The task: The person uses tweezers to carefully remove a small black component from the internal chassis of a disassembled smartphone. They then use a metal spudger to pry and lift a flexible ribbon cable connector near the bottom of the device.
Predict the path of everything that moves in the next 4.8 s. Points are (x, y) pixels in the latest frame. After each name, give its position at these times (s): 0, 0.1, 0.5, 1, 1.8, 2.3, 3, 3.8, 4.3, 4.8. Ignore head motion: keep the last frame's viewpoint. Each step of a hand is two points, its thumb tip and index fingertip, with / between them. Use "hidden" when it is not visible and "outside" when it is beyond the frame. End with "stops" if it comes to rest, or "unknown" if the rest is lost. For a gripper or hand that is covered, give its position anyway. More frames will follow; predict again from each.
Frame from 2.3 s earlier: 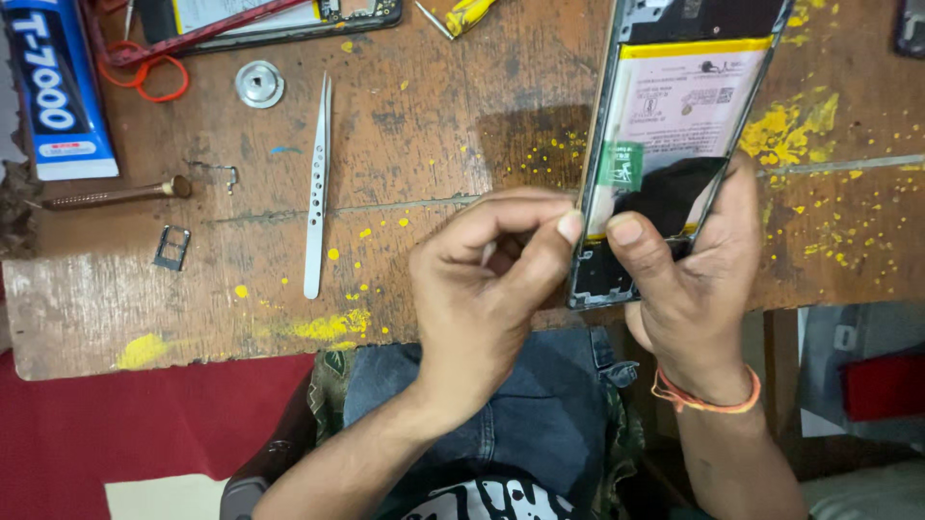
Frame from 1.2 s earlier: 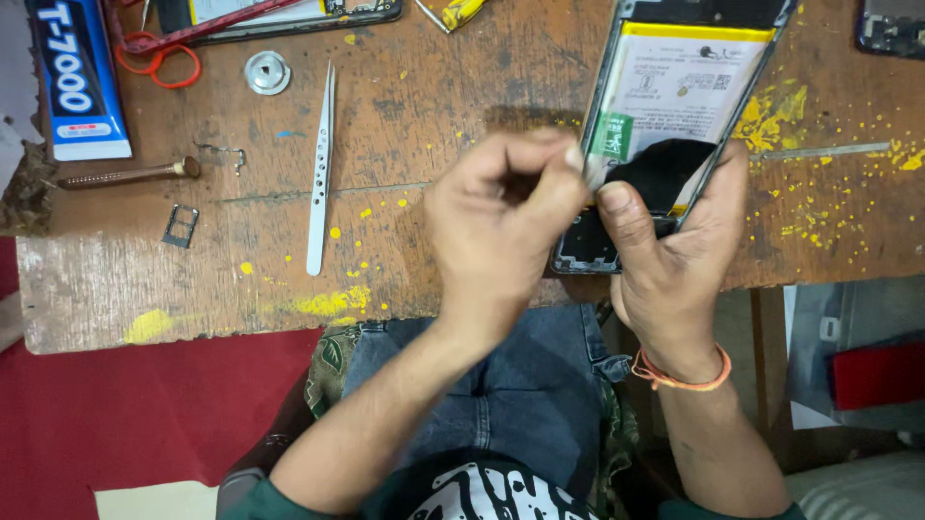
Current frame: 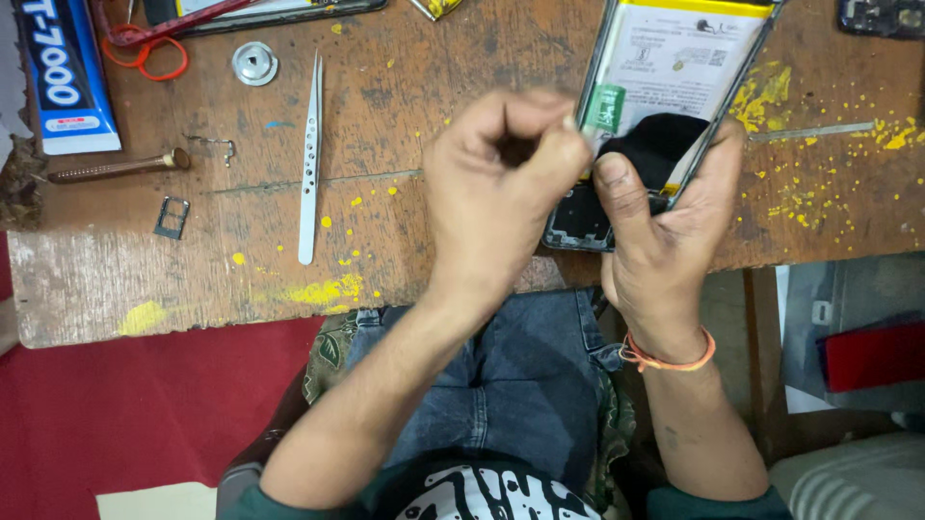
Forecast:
opened smartphone with exposed battery: (665, 87) (670, 81) (686, 76) (682, 76) (652, 86) (664, 90) (666, 85) (657, 93) (678, 77) (664, 70)
left hand: (579, 132)/(570, 141) (572, 162)/(563, 164) (574, 201)/(564, 194) (560, 173)/(569, 168) (554, 181)/(533, 179) (512, 175)/(500, 171) (547, 203)/(542, 182) (517, 192)/(502, 188) (545, 195)/(538, 167) (553, 164)/(538, 172)
right hand: (612, 159)/(668, 133) (615, 153)/(668, 133) (633, 147)/(675, 130) (628, 153)/(676, 123) (590, 161)/(658, 142) (611, 158)/(668, 134) (617, 157)/(669, 122) (592, 162)/(656, 137) (630, 146)/(670, 119) (627, 144)/(664, 126)

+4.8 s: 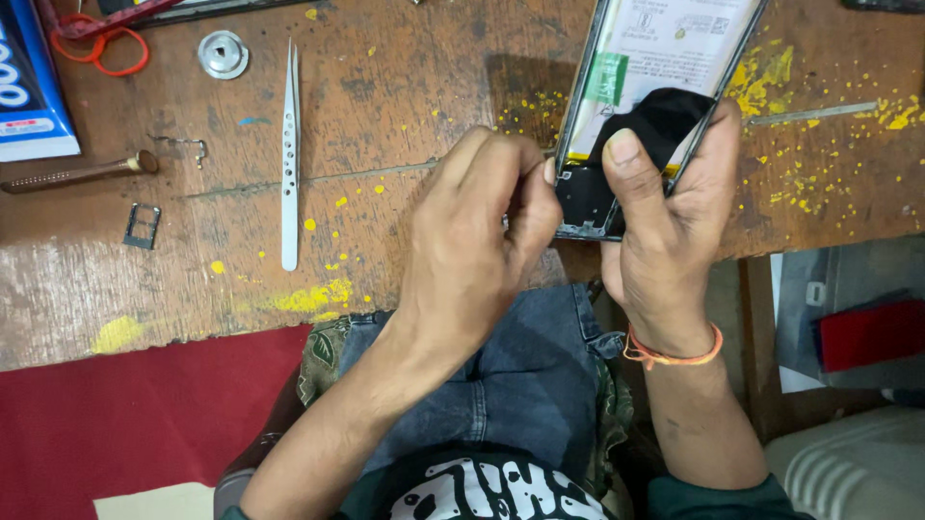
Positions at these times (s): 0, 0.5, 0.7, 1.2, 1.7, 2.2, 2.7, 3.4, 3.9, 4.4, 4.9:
opened smartphone with exposed battery: (661, 64) (683, 72) (690, 78) (683, 80) (686, 86) (702, 93) (724, 98) (745, 133) (722, 190) (733, 160) (742, 127)
left hand: (544, 171)/(528, 179) (542, 226)/(531, 187) (533, 221)/(533, 189) (528, 218)/(528, 199) (518, 221)/(523, 197) (521, 219)/(517, 201) (524, 221)/(520, 203) (526, 223)/(514, 188) (535, 213)/(516, 220) (523, 210)/(510, 208) (530, 212)/(518, 196)
right hand: (622, 145)/(661, 123) (634, 146)/(667, 104) (640, 133)/(689, 80) (638, 135)/(694, 87) (639, 141)/(693, 94) (634, 159)/(738, 98) (641, 173)/(766, 120) (651, 184)/(827, 159) (621, 207)/(795, 204) (639, 192)/(817, 181) (657, 177)/(804, 140)

